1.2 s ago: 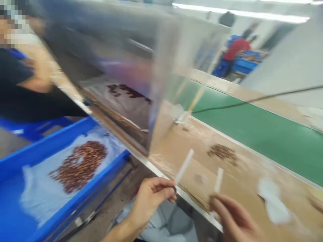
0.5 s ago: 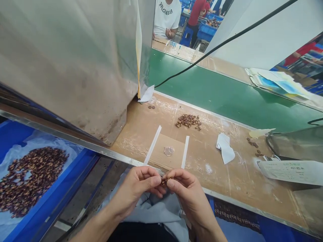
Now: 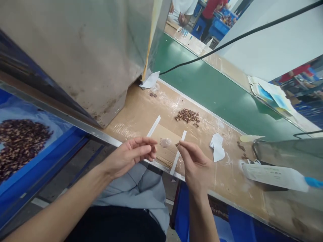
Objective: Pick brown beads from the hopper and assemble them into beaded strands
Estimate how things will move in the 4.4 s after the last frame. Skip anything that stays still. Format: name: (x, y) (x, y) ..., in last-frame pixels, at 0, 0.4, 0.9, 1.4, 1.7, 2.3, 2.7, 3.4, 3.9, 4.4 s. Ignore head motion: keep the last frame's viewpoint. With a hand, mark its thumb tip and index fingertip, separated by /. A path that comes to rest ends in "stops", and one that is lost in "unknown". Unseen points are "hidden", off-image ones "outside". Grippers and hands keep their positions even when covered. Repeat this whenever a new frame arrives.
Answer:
small copper-coloured metal piece: (177, 145) (168, 142) (166, 142) (165, 143) (167, 143) (167, 145) (176, 146) (173, 156) (171, 153) (169, 153)
left hand: (153, 148)/(156, 145) (146, 136)/(150, 134) (145, 136)/(149, 135) (144, 137)/(150, 136) (145, 137)/(150, 136) (145, 138)/(149, 136) (152, 145)/(155, 142) (164, 150)/(164, 152) stops
right hand: (180, 146)/(179, 144) (173, 144)/(170, 142) (171, 144)/(168, 142) (170, 144)/(167, 142) (171, 144)/(168, 143) (170, 146)/(167, 145) (179, 149)/(178, 147) (177, 156)/(177, 152) (175, 154)/(175, 151) (172, 155)/(172, 153)

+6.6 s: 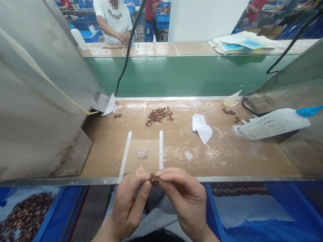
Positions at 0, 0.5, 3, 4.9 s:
round brown button cap: (153, 179) (164, 189) hidden hidden
small copper-coloured metal piece: (157, 180) (168, 189) hidden hidden
left hand: (148, 182)/(154, 190) (158, 191)/(165, 197) unknown
right hand: (159, 181)/(160, 181) (173, 193)/(176, 194) (208, 191)/(211, 193) unknown

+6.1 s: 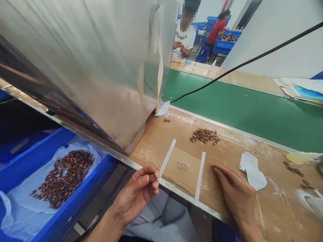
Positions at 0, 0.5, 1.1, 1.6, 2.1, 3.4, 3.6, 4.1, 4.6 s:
round brown button cap: (152, 177) (168, 176) (168, 159) (166, 161) (166, 162) (172, 170) (173, 170) (179, 177) (181, 180)
small copper-coloured metal piece: hidden hidden (197, 164) (186, 166) (185, 166) (193, 166) (191, 166) (195, 176) (188, 178)
left hand: (149, 178)/(152, 172) (167, 174)/(169, 172) (167, 158)/(169, 155) (166, 160)/(170, 157) (165, 160)/(169, 158) (172, 168)/(175, 166) (173, 169)/(176, 166) (178, 175)/(180, 175) (181, 176)/(181, 176)
right hand: (219, 169)/(215, 167) (215, 166)/(211, 167) (201, 167)/(200, 166) (191, 167)/(188, 166) (190, 167)/(187, 165) (196, 169)/(195, 168) (196, 169)/(194, 167) (197, 177)/(197, 174) (192, 179)/(193, 177)

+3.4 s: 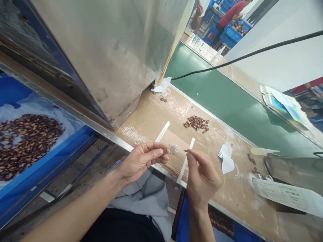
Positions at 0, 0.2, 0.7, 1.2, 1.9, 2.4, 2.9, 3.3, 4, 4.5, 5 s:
round brown button cap: (165, 152) (166, 152) (173, 160) (176, 163) (175, 162) (175, 162) (177, 163) (176, 164) (178, 167) (184, 167) (192, 177)
small copper-coloured metal piece: (186, 151) (183, 150) (190, 160) (184, 162) (181, 161) (180, 163) (180, 163) (179, 164) (182, 167) (192, 167) (195, 178)
left hand: (165, 151)/(167, 148) (166, 151)/(169, 149) (173, 158)/(173, 158) (177, 160)/(174, 160) (176, 159)/(174, 159) (176, 159)/(173, 158) (179, 160)/(175, 158) (179, 159)/(174, 160) (178, 166)/(172, 184) (184, 167)/(176, 183) (187, 182)/(187, 188)
right hand: (188, 153)/(188, 152) (188, 153)/(186, 152) (192, 161)/(192, 159) (189, 164)/(189, 161) (184, 163)/(184, 163) (184, 163)/(183, 164) (184, 165)/(183, 165) (182, 166)/(181, 167) (184, 168)/(185, 169) (193, 169)/(196, 169) (197, 181)/(205, 185)

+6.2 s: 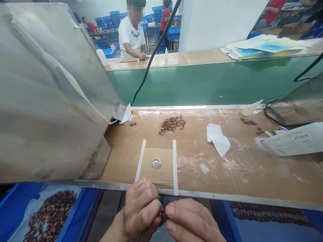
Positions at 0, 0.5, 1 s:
left hand: (157, 212)/(161, 217) (158, 213)/(164, 209) (158, 213)/(165, 209)

